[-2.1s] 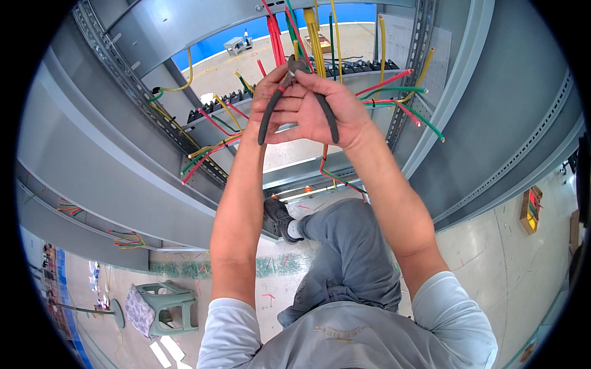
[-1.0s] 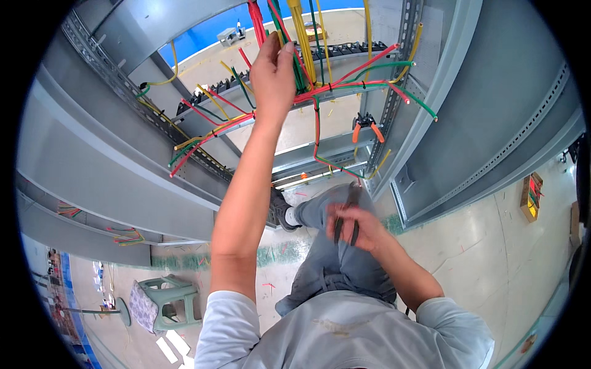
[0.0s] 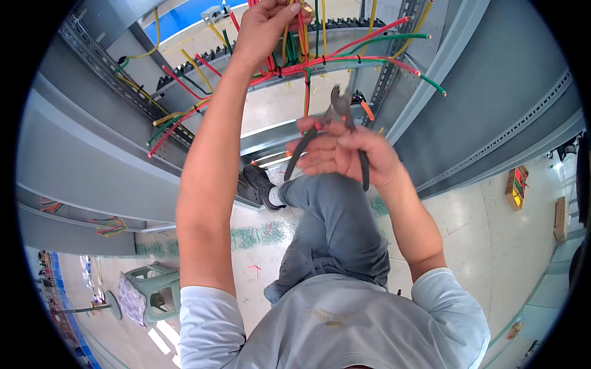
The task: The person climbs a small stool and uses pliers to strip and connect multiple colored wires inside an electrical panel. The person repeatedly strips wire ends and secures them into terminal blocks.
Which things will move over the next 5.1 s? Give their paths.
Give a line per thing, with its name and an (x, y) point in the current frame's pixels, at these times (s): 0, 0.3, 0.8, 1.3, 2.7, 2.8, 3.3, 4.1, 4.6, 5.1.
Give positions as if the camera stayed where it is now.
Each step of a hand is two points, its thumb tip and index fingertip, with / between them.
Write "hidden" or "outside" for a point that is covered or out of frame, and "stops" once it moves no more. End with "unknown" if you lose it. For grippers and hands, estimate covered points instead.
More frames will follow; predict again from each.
gray-handled cable cutter pliers: (333, 129) (326, 139) (320, 123) (276, 35) (282, 18) (297, 23) (334, 179) (336, 185) (331, 196) (332, 203)
left hand: (296, 5)/(300, 5) (303, 9)/(306, 8) (294, 7)/(298, 5) (276, 14)/(290, 8) (272, 9)/(289, 8) (287, 10)/(296, 10) (266, 39)/(262, 29) (226, 44)/(231, 37) (225, 39)/(232, 34) (232, 43)/(238, 38)
right hand: (342, 134)/(302, 125) (329, 148)/(295, 137) (323, 128)/(294, 120) (278, 25)/(243, 36) outside/(272, 6) (283, 3)/(281, 16) (328, 175)/(318, 175) (328, 184)/(319, 183) (323, 195)/(313, 193) (322, 204)/(312, 201)

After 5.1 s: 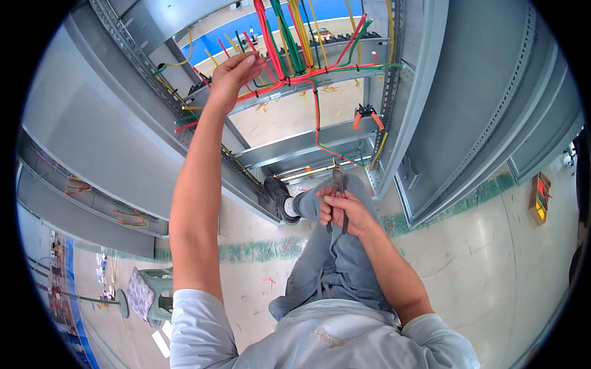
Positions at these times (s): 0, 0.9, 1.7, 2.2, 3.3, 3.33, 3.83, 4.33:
gray-handled cable cutter pliers: (338, 198) (338, 196) (355, 150) (302, 54) (292, 26) (291, 26) (298, 31) (337, 130)
left hand: (252, 56)/(258, 53) (308, 29)/(310, 27) (310, 21)/(315, 23) (309, 25)/(314, 26) (294, 29)/(305, 23) (294, 29)/(305, 23) (304, 25)/(311, 21) (291, 75)/(286, 64)
right hand: (329, 198)/(320, 196) (326, 199)/(318, 197) (348, 144)/(335, 153) (301, 47)/(278, 55) (294, 13)/(273, 21) (294, 14)/(273, 23) (295, 15)/(280, 24) (326, 127)/(326, 142)

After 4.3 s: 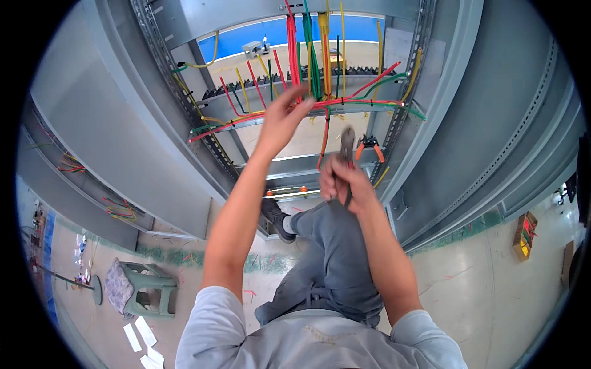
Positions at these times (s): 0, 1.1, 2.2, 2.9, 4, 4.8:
gray-handled cable cutter pliers: (344, 163) (340, 203) (341, 203) (345, 202) (343, 201) (348, 202)
left hand: (306, 102)/(301, 89) (234, 92)/(241, 92) (261, 88)/(279, 86) (237, 141)/(244, 138) (232, 94)/(240, 102) (330, 55)/(321, 46)
right hand: (335, 160)/(332, 173) (336, 196)/(331, 200) (338, 196)/(333, 200) (343, 192)/(336, 197) stops

